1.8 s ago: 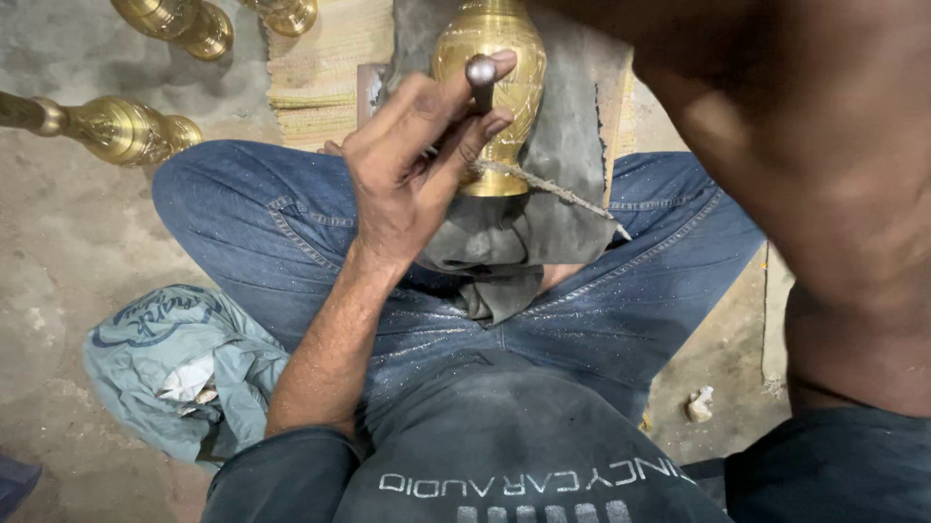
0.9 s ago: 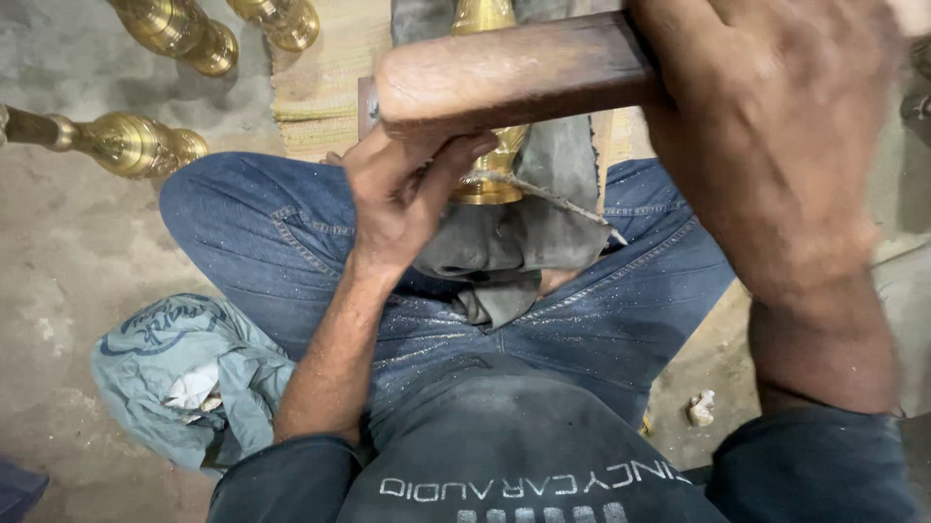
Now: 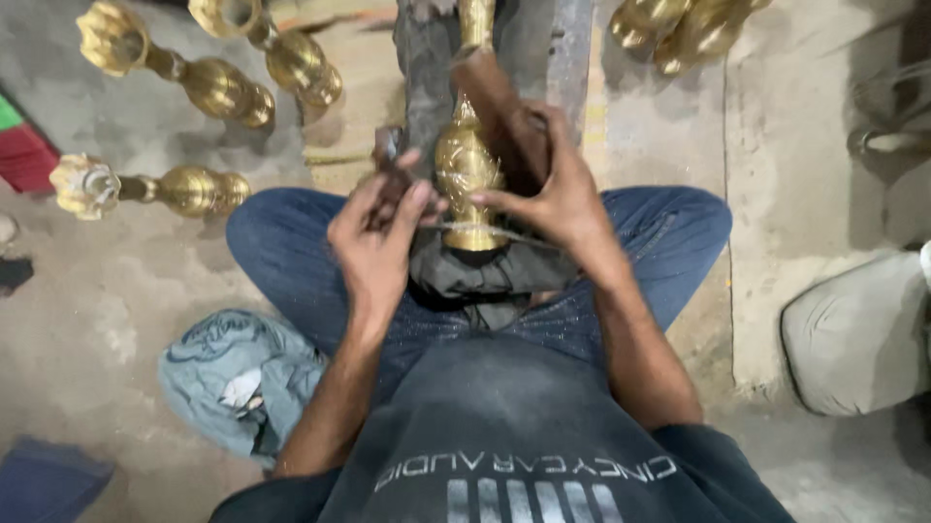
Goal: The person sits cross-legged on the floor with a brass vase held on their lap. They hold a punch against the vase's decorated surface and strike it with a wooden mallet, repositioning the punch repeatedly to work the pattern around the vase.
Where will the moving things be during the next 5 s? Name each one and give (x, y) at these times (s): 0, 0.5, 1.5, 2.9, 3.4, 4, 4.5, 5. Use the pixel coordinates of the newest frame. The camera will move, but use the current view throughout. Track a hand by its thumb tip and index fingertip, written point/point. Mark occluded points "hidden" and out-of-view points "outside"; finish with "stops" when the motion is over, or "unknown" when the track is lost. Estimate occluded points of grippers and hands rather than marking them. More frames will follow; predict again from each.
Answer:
dark metal punch: (393, 171) (461, 144) (515, 165) hidden hidden hidden (463, 126) (501, 141)
wooden block mallet: (505, 122) (512, 152) (607, 187) (499, 102) (493, 112) (500, 126) (567, 96) (602, 113)
left hand: (418, 190)/(408, 156) (481, 173)/(478, 131) (517, 189)/(531, 152) (458, 168)/(438, 168) (450, 178)/(436, 172) (455, 174)/(431, 175) (481, 149)/(456, 140) (513, 160)/(512, 117)
right hand: (472, 204)/(522, 107) (485, 225)/(516, 144) (624, 166)/(651, 157) (612, 110)/(617, 90) (623, 83)/(589, 68) (617, 95)/(614, 88) (644, 120)/(660, 116) (633, 129)/(650, 108)

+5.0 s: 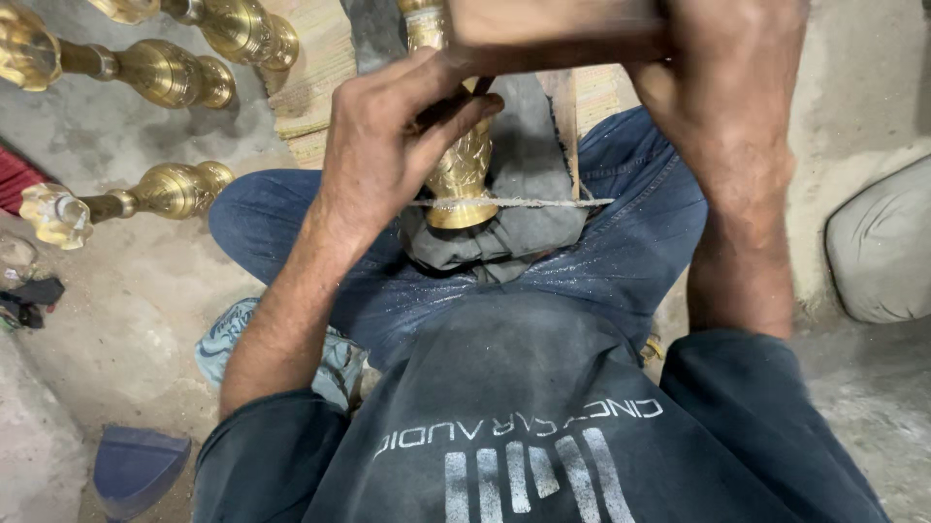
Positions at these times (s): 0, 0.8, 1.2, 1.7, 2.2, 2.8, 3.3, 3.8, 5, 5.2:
dark metal punch: (479, 90) (522, 112) (478, 52) (483, 62) (494, 71) (487, 67) (488, 67) (483, 69) (480, 51) (478, 59)
wooden block mallet: (596, 29) (622, 104) (623, 75) (619, 14) (670, 12) (628, 14) (667, 16) (594, 25) outside outside
left hand: (496, 110)/(487, 59) (520, 140)/(535, 91) (484, 97)/(483, 39) (482, 105)/(485, 53) (486, 114)/(489, 59) (483, 111)/(484, 54) (483, 110)/(484, 55) (483, 110)/(477, 56) (482, 95)/(477, 47) (483, 100)/(475, 50)
right hand: (637, 42)/(655, 13) (635, 94)/(652, 109) (606, 103)/(636, 91) (642, 39)/(661, 29) (636, 52)/(672, 42) (639, 52)/(661, 32) (631, 49)/(662, 29) (653, 55)/(644, 11) (626, 33)/(661, 1) (623, 32)/outside

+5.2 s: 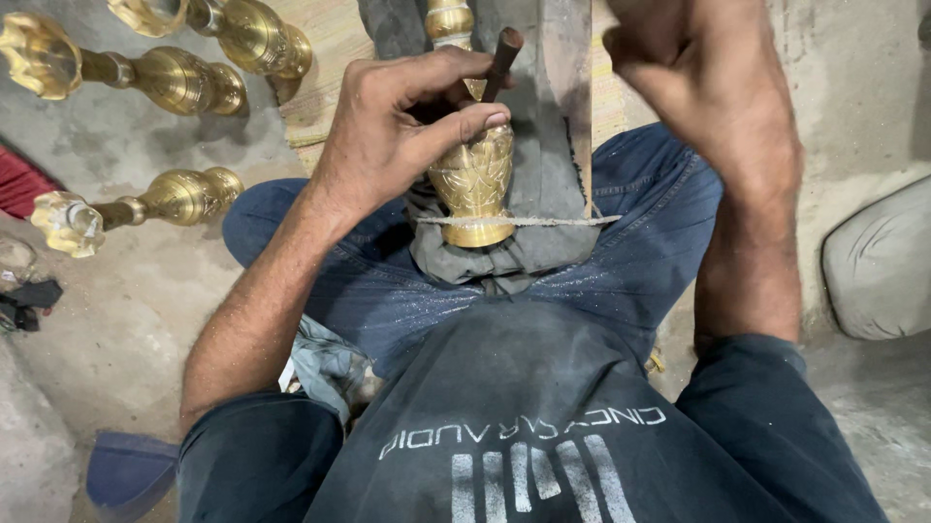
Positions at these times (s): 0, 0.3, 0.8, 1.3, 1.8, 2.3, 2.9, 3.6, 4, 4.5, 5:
wooden block mallet: (652, 20) (612, 15) (621, 18) (611, 19) (610, 13) (599, 19) (597, 29) (629, 17) (619, 20) (656, 9) outside
left hand: (499, 117)/(492, 68) (494, 112)/(486, 66) (494, 112)/(494, 68) (493, 113)/(488, 67) (495, 111)/(492, 64) (496, 106)/(503, 62) (497, 109)/(504, 64) (497, 106)/(506, 58) (498, 106)/(505, 59) (494, 98)/(501, 47) (494, 96)/(504, 52)
right hand: (635, 54)/(662, 14) (633, 42)/(664, 32) (626, 38)/(665, 43) (654, 18)/(672, 38) (649, 40)/(663, 44) (632, 40)/(664, 29) (644, 54)/(650, 24) (621, 46)/(636, 35) (620, 53)/(641, 42) (652, 45)/(664, 1) (621, 10)/(663, 19)

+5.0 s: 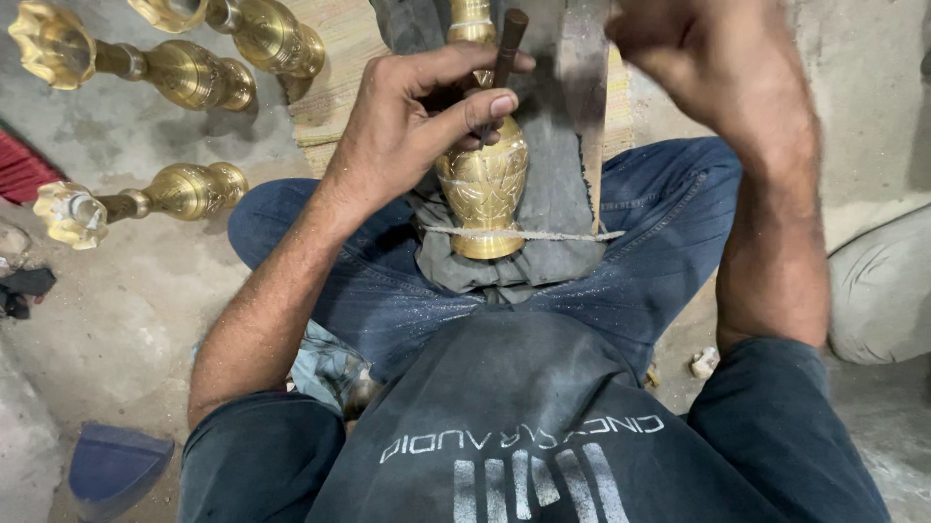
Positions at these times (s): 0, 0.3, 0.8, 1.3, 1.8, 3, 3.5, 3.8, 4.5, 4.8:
wooden block mallet: (652, 17) (619, 18) (660, 16) (615, 20) (612, 20) (605, 28) (621, 10) (631, 10) (641, 20) (593, 20)
left hand: (506, 106)/(518, 63) (506, 107)/(519, 68) (508, 108)/(517, 67) (505, 103)/(507, 60) (502, 107)/(515, 57) (496, 105)/(512, 61) (506, 92)/(511, 48) stops
right hand: (633, 27)/(673, 39) (629, 44)/(656, 30) (645, 43)/(671, 42) (668, 20)/(669, 25) (640, 33)/(667, 41) (647, 57)/(660, 14) (622, 21)/outside (611, 23)/(629, 12) (614, 38)/(642, 31) (617, 49)/(648, 59)

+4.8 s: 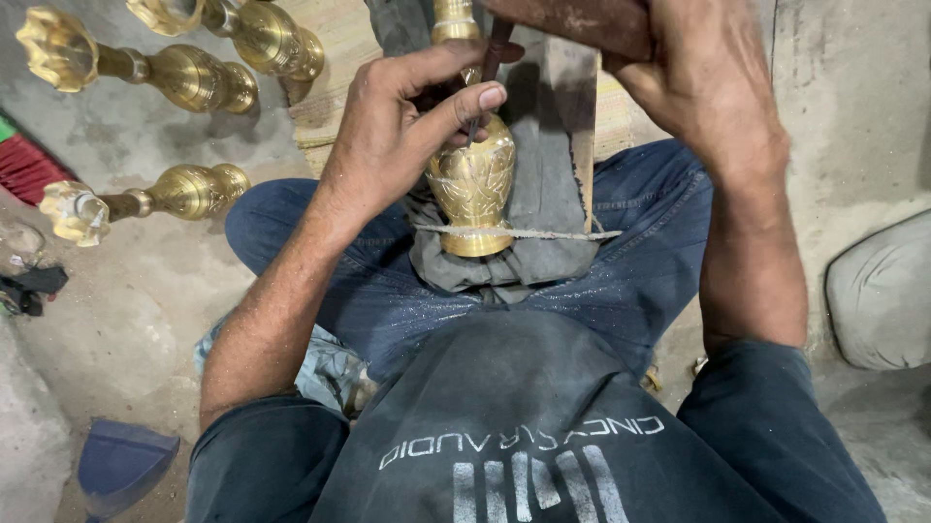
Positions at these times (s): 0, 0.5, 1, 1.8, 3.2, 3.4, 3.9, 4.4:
dark metal punch: (487, 74) (488, 68) (487, 50) (401, 86) (479, 73) stops
wooden block mallet: (589, 20) (632, 3) outside (487, 68) outside outside outside outside
left hand: (496, 98)/(501, 54) (488, 98)/(494, 55) (487, 77)/(482, 33) (430, 103)/(415, 56) (494, 95)/(486, 52) stops
right hand: (613, 48)/(644, 58) (602, 50)/outside (584, 37)/outside (466, 155)/(517, 69) (611, 19)/outside unknown

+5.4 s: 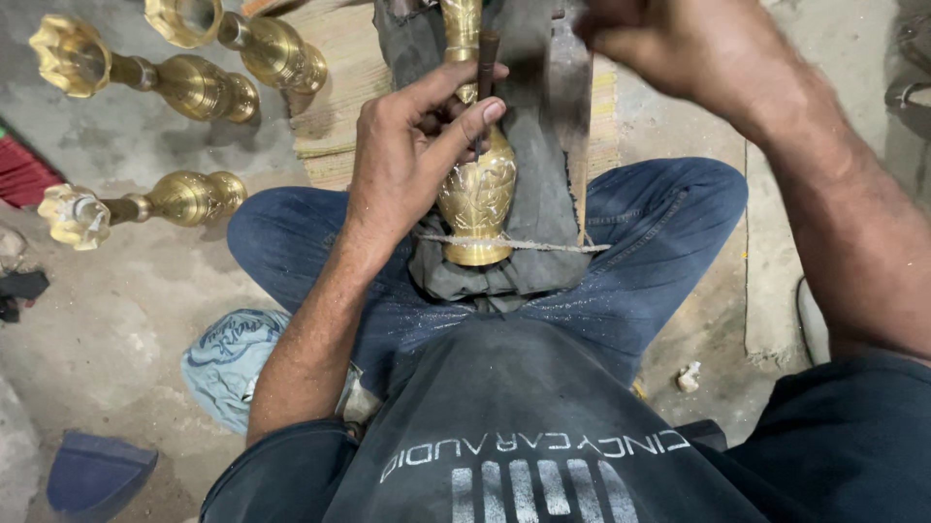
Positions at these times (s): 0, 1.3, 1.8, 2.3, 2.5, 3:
wooden block mallet: (589, 15) hidden (645, 3) (573, 23) (598, 20) (577, 18)

